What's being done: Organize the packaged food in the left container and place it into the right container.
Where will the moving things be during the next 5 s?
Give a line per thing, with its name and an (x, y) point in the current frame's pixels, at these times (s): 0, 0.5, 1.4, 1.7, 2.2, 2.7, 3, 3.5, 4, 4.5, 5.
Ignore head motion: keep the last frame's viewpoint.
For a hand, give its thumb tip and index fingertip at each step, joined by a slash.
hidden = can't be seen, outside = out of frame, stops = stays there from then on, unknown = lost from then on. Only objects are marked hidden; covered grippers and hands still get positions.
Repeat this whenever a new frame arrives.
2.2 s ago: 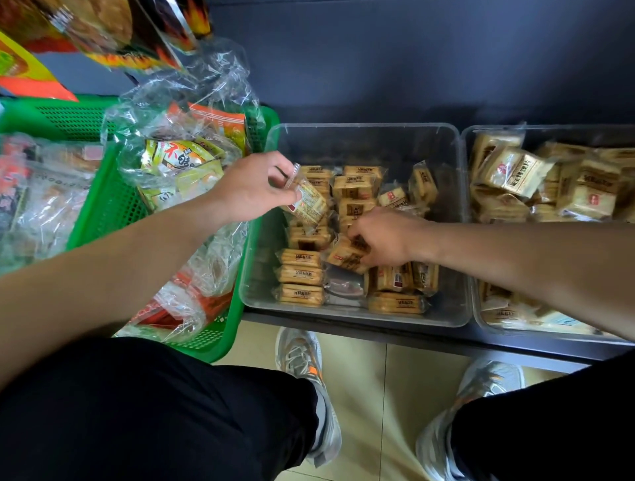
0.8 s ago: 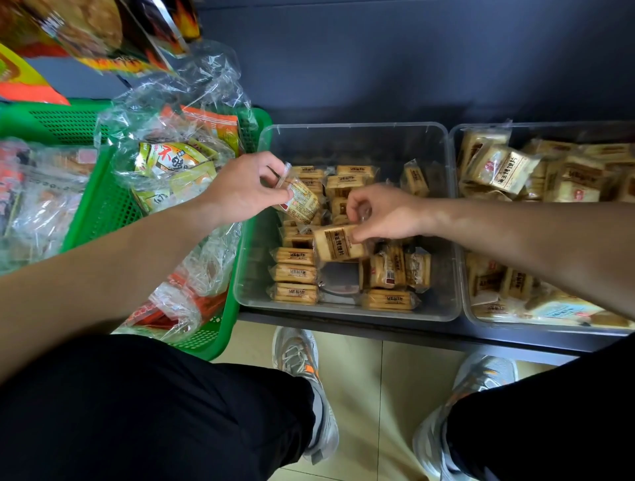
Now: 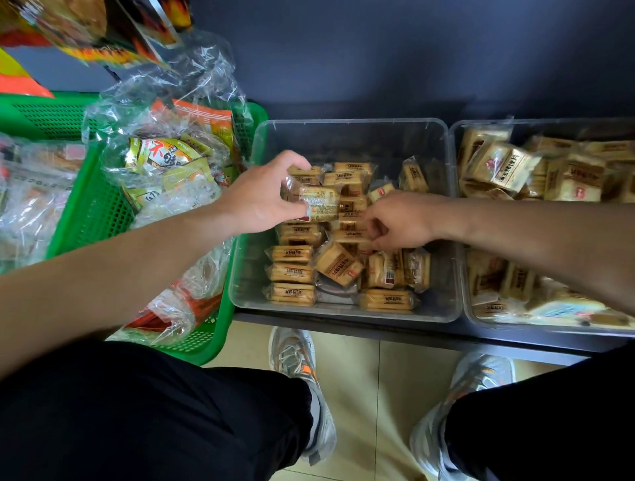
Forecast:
wrapped yellow cracker packet: (316, 203) (316, 198) (313, 196) (313, 196) (312, 195) (320, 203) (333, 203) (341, 201) (372, 232) (381, 260) (384, 254)
wrapped yellow cracker packet: (338, 264) (338, 264) (338, 264) (338, 264) (338, 264) (338, 264) (338, 264) (338, 264) (338, 264) (343, 275) (348, 253)
wrapped yellow cracker packet: (385, 269) (385, 269) (385, 269) (385, 276) (390, 172) (397, 165) stops
left hand: (310, 209)/(310, 169) (307, 207)/(309, 177) (303, 202)/(304, 176) (303, 202)/(305, 176) (302, 202)/(304, 174) (306, 209)/(313, 179) (314, 216)/(322, 189) (328, 219)/(335, 177) (326, 253)/(332, 227) (336, 269)/(338, 253) (348, 257)/(346, 244)
right hand: (368, 249)/(375, 241) (365, 266)/(373, 250) (371, 217)/(376, 217) (358, 272)/(372, 257) (395, 172)/(399, 137) (333, 217)/(342, 170) (337, 192)/(333, 206) (349, 223)/(340, 196) (375, 235)/(372, 221) (386, 263)/(378, 249) (388, 254)/(380, 239)

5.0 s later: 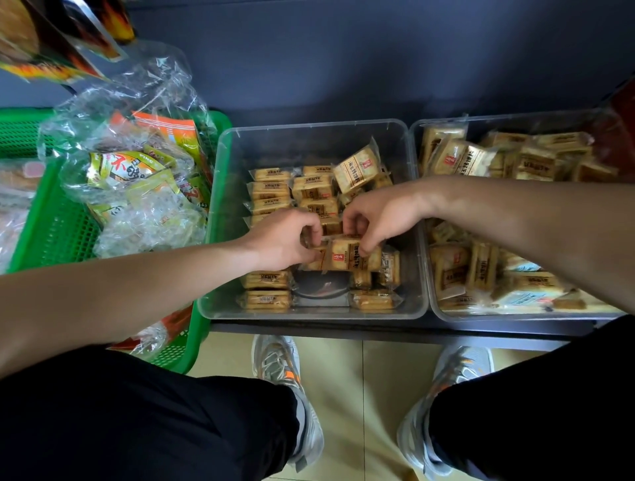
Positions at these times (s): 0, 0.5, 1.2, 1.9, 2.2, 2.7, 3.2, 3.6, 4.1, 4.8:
wrapped yellow cracker packet: (352, 255) (346, 250) (320, 264) (316, 292) stops
wrapped yellow cracker packet: (316, 257) (320, 271) stops
wrapped yellow cracker packet: (374, 300) (374, 300) (374, 300) (372, 303) (368, 290) (348, 237) (335, 216) (319, 293) (321, 293) (320, 301)
left hand: (319, 260)/(315, 247) (315, 217)/(329, 212) (300, 249)/(305, 222) (294, 227)/(296, 218) (297, 231)/(302, 220) (329, 250)/(333, 233) (299, 241)/(302, 222) (288, 234)/(287, 225) (291, 236)/(291, 228) (302, 261)/(301, 250)
right hand: (357, 255)/(348, 241) (341, 245)/(330, 235) (306, 250)/(305, 239) (352, 303)/(352, 292) (351, 268)/(356, 269) (342, 199)/(343, 202) (325, 216)/(314, 202) (309, 292)/(297, 279) (317, 294)/(307, 276) (313, 304)/(322, 291)

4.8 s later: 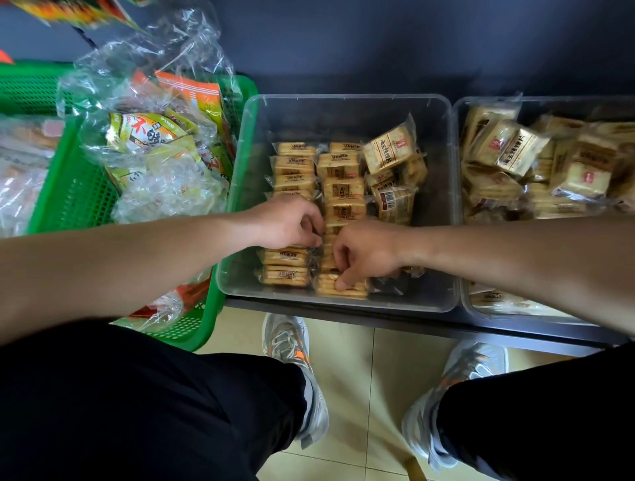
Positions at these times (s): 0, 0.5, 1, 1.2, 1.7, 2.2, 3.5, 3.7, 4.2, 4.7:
wrapped yellow cracker packet: (340, 276) (340, 276) (340, 262) stops
left hand: (323, 242)/(323, 231) (321, 242)/(321, 242) (326, 235)/(326, 237) (331, 238)/(322, 241) (329, 248)/(325, 245) (333, 274)/(322, 241) (317, 221)/(310, 195) (318, 215)/(311, 183) (315, 203)/(308, 181) (313, 195)/(311, 170)
right hand: (333, 288)/(343, 275) (336, 286)/(342, 231) (339, 289)/(349, 240) (346, 286)/(339, 238) (346, 284)/(342, 240) (348, 267)/(348, 236) (339, 230)/(341, 211) (340, 228)/(340, 209) (349, 206)/(346, 181) (354, 199)/(333, 188)

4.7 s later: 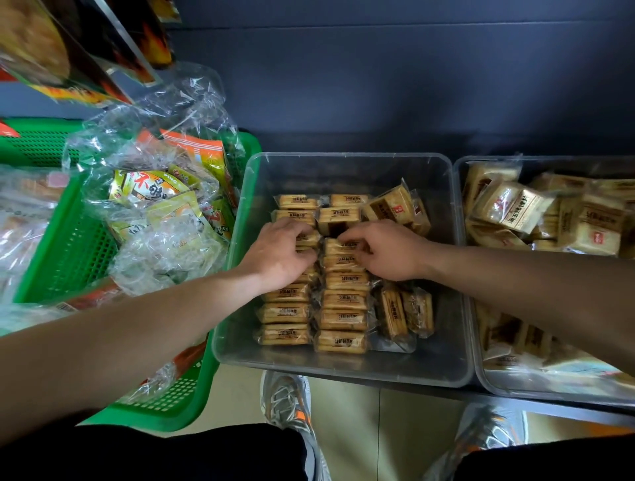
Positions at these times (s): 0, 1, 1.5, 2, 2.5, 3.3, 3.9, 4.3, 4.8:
wrapped yellow cracker packet: (392, 205) (388, 227) (359, 215) (340, 227) stops
left hand: (315, 249)/(312, 223) (329, 262)/(339, 251) (328, 266)/(338, 253) (323, 262)/(332, 249) (312, 257)/(309, 223) (317, 262)/(308, 220) (318, 265)/(312, 221) (309, 276)/(310, 244) (247, 337)/(272, 247)
right hand: (357, 253)/(335, 242) (396, 236)/(398, 218) (376, 223)/(363, 198) (353, 226)/(350, 221) (349, 237)/(346, 236) (346, 276)/(363, 192) (346, 276)/(340, 209) (354, 286)/(355, 236) (342, 336)/(350, 252)

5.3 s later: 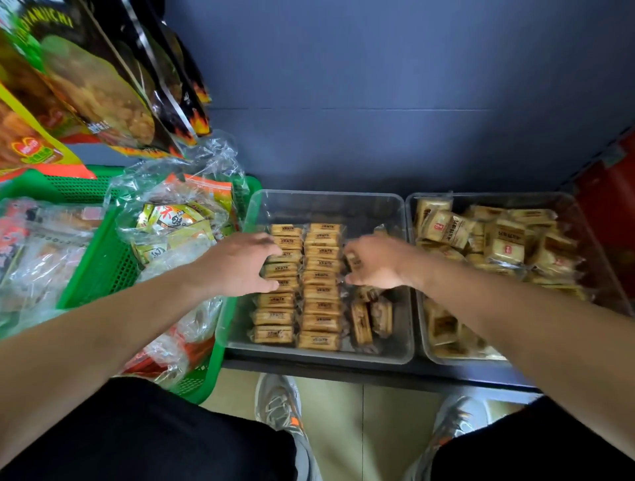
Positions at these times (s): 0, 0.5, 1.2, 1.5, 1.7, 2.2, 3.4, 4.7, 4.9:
wrapped yellow cracker packet: (381, 232) (381, 232) (380, 268) (382, 236) (386, 231) (394, 224) (380, 209) (380, 226) (381, 226)
left hand: (283, 286)/(284, 250) (383, 248)/(372, 228) (367, 273)/(382, 253) (373, 226)/(366, 222) (373, 217)/(367, 217) (379, 221)/(379, 210) (367, 232)/(360, 206) (356, 236)/(362, 227) (360, 238)/(357, 231)
right hand: (345, 280)/(343, 264) (419, 260)/(417, 241) (423, 250)/(419, 232) (397, 240)/(384, 214) (395, 230)/(386, 203) (391, 214)/(390, 203) (421, 224)/(413, 216) (415, 243)/(410, 236) (411, 244)/(408, 238)

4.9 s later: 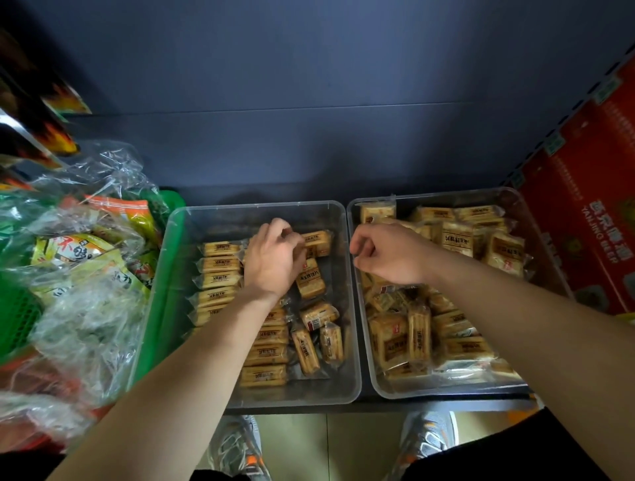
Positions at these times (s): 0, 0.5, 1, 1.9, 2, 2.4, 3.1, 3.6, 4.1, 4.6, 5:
wrapped yellow cracker packet: (310, 279) (315, 289) (305, 257) (317, 248) (317, 245) (317, 256) (314, 269) hidden hidden hidden hidden
wrapped yellow cracker packet: (319, 314) (319, 314) (319, 314) (319, 314) (319, 314) (319, 314) (321, 324) (309, 294) (313, 275) (310, 265) (323, 275)
left hand: (303, 252)/(298, 244) (324, 295)/(314, 262) (318, 266)/(308, 216) (326, 249)/(320, 241) (327, 245)/(317, 240) (307, 264)/(312, 247) (316, 331)/(334, 301) (277, 291)/(303, 259) (298, 291)/(300, 257) (295, 271)/(298, 234) (311, 269)/(304, 246)
right hand: (353, 260)/(348, 254) (354, 260)/(349, 254) (316, 256)/(310, 238) (362, 265)/(353, 256) (363, 264)/(355, 256) (362, 268)/(357, 261) (362, 271)/(356, 266) (327, 299)/(315, 255) (322, 256)/(312, 260) (325, 277)/(321, 229) (318, 269)/(320, 232)

